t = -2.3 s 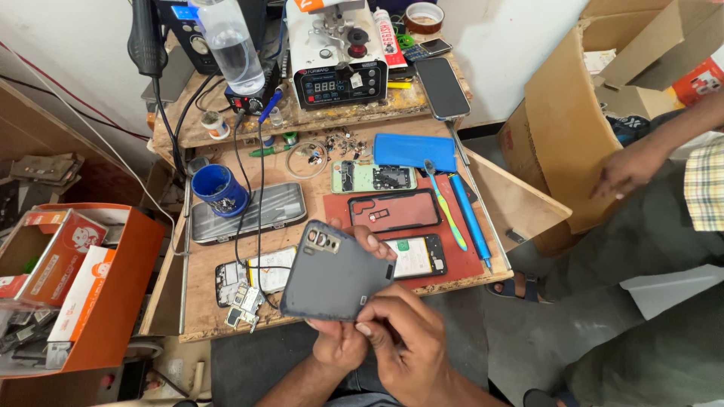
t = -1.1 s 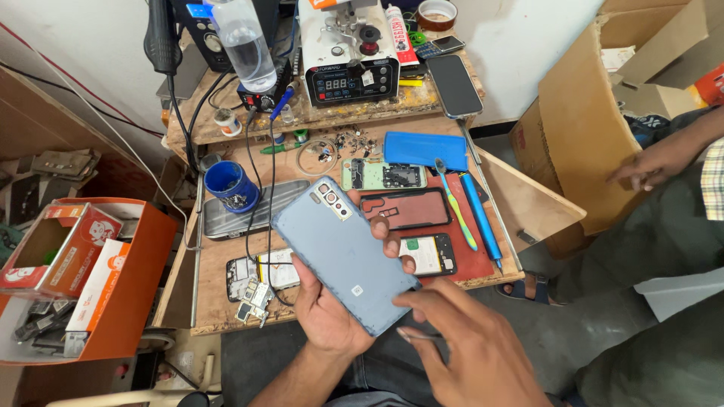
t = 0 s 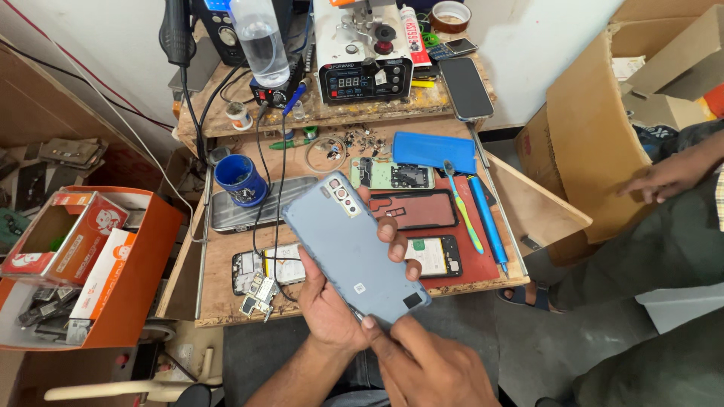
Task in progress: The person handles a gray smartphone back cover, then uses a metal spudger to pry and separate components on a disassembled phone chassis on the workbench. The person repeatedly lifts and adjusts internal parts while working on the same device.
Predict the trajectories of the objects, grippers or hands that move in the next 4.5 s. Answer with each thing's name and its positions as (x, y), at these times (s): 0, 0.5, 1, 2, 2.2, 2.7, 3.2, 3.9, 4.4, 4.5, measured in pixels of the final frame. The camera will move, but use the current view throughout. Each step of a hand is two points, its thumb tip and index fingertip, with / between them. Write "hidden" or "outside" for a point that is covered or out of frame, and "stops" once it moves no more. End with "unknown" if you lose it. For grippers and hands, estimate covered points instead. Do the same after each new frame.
gray smartphone back cover: (355, 251) (372, 244) (388, 249) (330, 263) (324, 254) (318, 253) (313, 257) (336, 261) stops
thin metal spudger: (364, 323) hidden hidden (381, 359) (374, 342) (372, 343) (461, 300) (417, 293) (457, 270) (470, 253)
left hand: (300, 247)/(366, 198) (314, 258)/(387, 213) (295, 270)/(361, 231) (275, 282)/(339, 207) (273, 280)/(337, 206) (269, 275)/(330, 205) (254, 267)/(317, 196) (295, 292)/(349, 217) (290, 278)/(347, 207) (294, 276)/(352, 208)
right hand: (387, 349)/(368, 317) (403, 330)/(375, 301) (368, 277)/(359, 260) (370, 331)/(355, 319) (366, 324)/(348, 311) (370, 326)/(353, 313) (415, 289)/(422, 274) (403, 278)/(406, 272) (443, 255)/(446, 255) (456, 239)/(459, 241)

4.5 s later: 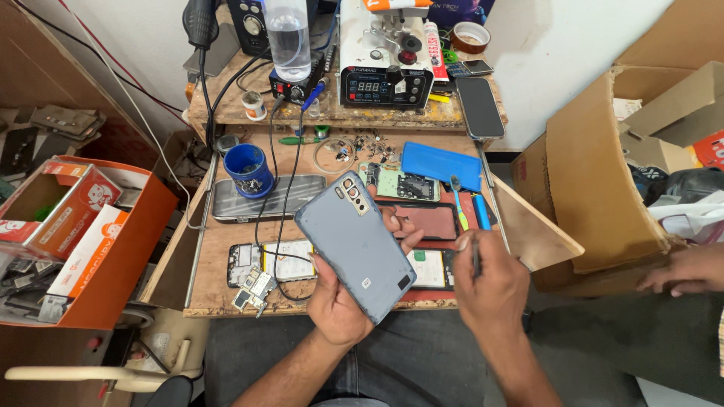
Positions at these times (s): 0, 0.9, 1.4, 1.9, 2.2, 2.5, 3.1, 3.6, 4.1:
gray smartphone back cover: (355, 245) (390, 256) (428, 289) (423, 304) (435, 302) (438, 303) (446, 308) (475, 313) (382, 243)
thin metal spudger: (475, 256) (478, 248) (475, 281) (462, 286) (475, 284) (478, 282) (472, 279) hidden hidden
left hand: (310, 257)/(371, 198) (340, 249)/(415, 234) (409, 263)/(403, 253) (393, 248)/(396, 247) (396, 253)/(405, 242) (402, 258)/(409, 250) (405, 251)/(403, 256) (423, 302)/(445, 299) (336, 230)/(402, 211)
right hand: (463, 241)/(465, 243) (473, 256)/(471, 230) (439, 270)/(449, 275) (430, 281)/(463, 303) (439, 279)/(462, 295) (444, 280)/(457, 290) (440, 290)/(442, 276) (527, 282)/(517, 270) (438, 301)/(423, 253)

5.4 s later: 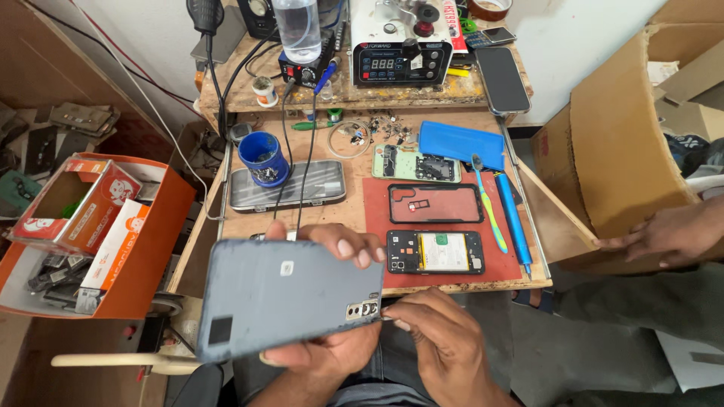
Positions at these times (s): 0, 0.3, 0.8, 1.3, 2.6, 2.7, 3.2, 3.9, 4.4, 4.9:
gray smartphone back cover: (294, 294) (281, 316) (280, 323) (274, 328) (320, 342) (316, 339) (312, 336) (314, 335) (324, 338) (310, 341)
thin metal spudger: (390, 320) (388, 320) (388, 316) hidden (385, 320) (386, 318) hidden hidden hidden (391, 337)
left hand: (256, 370)/(276, 230) (266, 396)/(250, 257) (267, 396)/(238, 276) outside/(241, 295) (337, 388)/(254, 356) (335, 402)/(244, 364) (341, 394)/(237, 352) (374, 323)/(255, 344) (389, 330)/(258, 363) (269, 360)/(305, 326)
right hand: (412, 322)/(393, 308) (401, 331)/(388, 309) (407, 323)/(387, 307) (418, 329)/(392, 286) (419, 327)/(386, 310) (417, 330)/(383, 309) (436, 331)/(401, 284) (404, 340)/(387, 317) (408, 340)/(385, 323) (399, 348)/(388, 324)

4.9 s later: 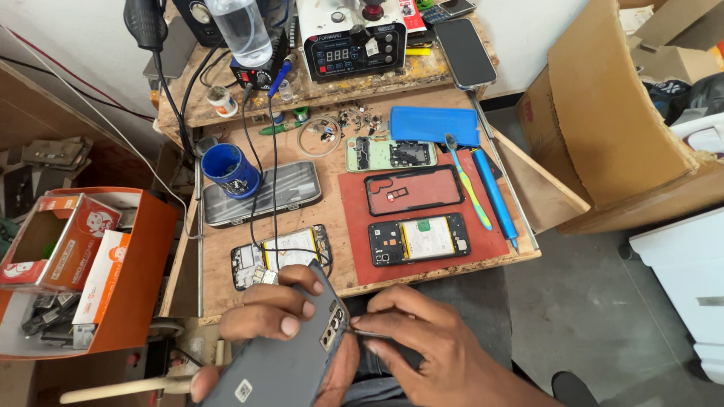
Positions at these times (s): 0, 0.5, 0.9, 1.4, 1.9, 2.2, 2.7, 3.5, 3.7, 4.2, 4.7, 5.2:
gray smartphone back cover: (278, 353) (280, 337) (295, 297) (313, 263) (306, 267) (306, 267) (305, 271) (308, 269) (318, 265) (319, 265) (331, 262) (326, 266)
thin metal spudger: (371, 333) (398, 327) (421, 321) (451, 314) (445, 323) (446, 330) (440, 326) (447, 323) (460, 329) (459, 325) (453, 324) (452, 334)
left hand: (237, 378)/(270, 339) (248, 377)/(246, 278) (250, 371)/(278, 234) (255, 295)/(318, 202) (249, 311)/(318, 206) (250, 306)/(318, 204) (244, 328)/(316, 212) (256, 322)/(326, 204) (261, 318)/(329, 204) (267, 312)/(334, 202) (281, 304)/(350, 203) (278, 316)/(345, 204)
right hand: (381, 344)/(366, 322) (379, 338)/(371, 332) (388, 343)/(381, 339) (386, 359)/(369, 340) (362, 352)/(363, 345) (368, 348)/(365, 342) (370, 345)/(361, 339) (374, 354)/(358, 331) (382, 361)/(362, 329) (383, 356)/(362, 328) (379, 354)/(361, 330) (373, 337)/(357, 326)

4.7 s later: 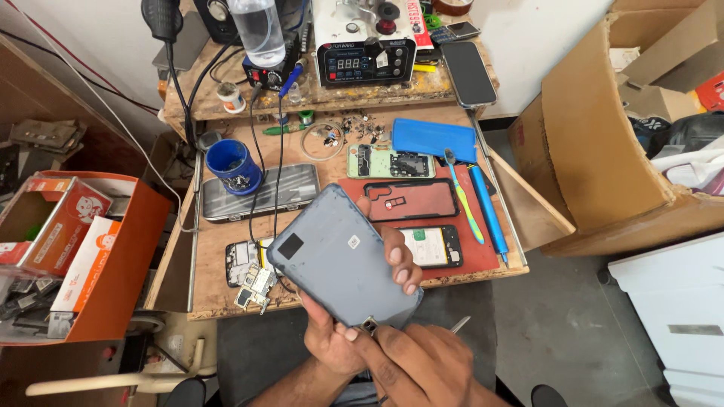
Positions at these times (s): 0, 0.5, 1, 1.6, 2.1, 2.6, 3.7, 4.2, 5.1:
gray smartphone back cover: (343, 259) (337, 262) (332, 262) (340, 257) (323, 251) (317, 256) (321, 250) (322, 251) (335, 259)
thin metal spudger: (456, 328) (455, 337) (449, 327) (450, 319) (447, 317) (444, 322) (448, 316) (447, 315) hidden
left hand: (293, 296)/(362, 203) (291, 307)/(357, 203) (285, 304)/(352, 201) (292, 302)/(357, 202) (278, 308)/(335, 201) (278, 305)/(327, 198) (274, 297)/(328, 196) (279, 293)/(334, 196) (307, 306)/(351, 203)
right hand: (380, 355)/(365, 329) (375, 337)/(362, 325) (375, 345)/(357, 320) (378, 343)/(359, 317) (367, 342)/(349, 312) (369, 347)/(354, 311) (369, 350)/(352, 307) (370, 342)/(350, 308) (379, 311)/(384, 302)

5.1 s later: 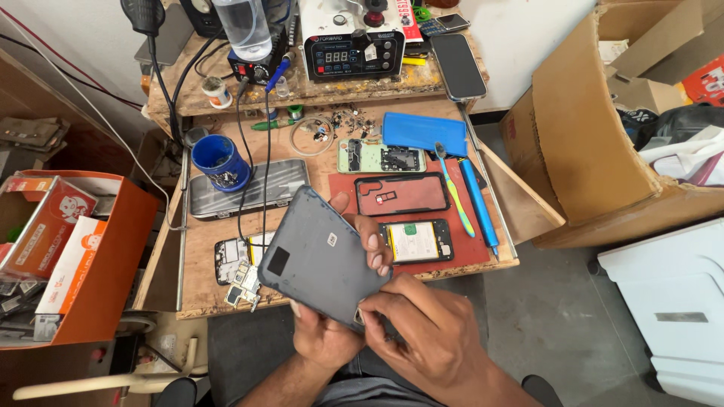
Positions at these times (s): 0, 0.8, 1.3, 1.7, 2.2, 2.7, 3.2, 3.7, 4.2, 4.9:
gray smartphone back cover: (322, 258) (324, 246) (307, 254) (285, 253) (271, 262) (247, 275) (237, 344) (247, 356) (267, 363) (320, 361)
thin metal spudger: hidden (443, 326) (401, 337) (371, 345) (355, 349) (357, 340) (366, 337) (372, 340) (376, 340) (365, 345)
left hand: (292, 308)/(339, 201) (264, 265)/(350, 191) (247, 279)/(328, 188) (224, 280)/(301, 184) (212, 303)/(291, 193) (205, 347)/(253, 210) outside/(193, 276) (203, 312)/(283, 322) (215, 365)/(257, 336) (358, 342)/(289, 365)
right hand: (369, 310)/(373, 301) (357, 343)/(354, 328) (363, 351)/(359, 330) (398, 351)/(372, 326) (357, 352)/(367, 353) (370, 354)/(367, 340) (387, 340)/(371, 327) (394, 353)/(372, 327) (388, 338)/(379, 321) (386, 337)/(376, 336)

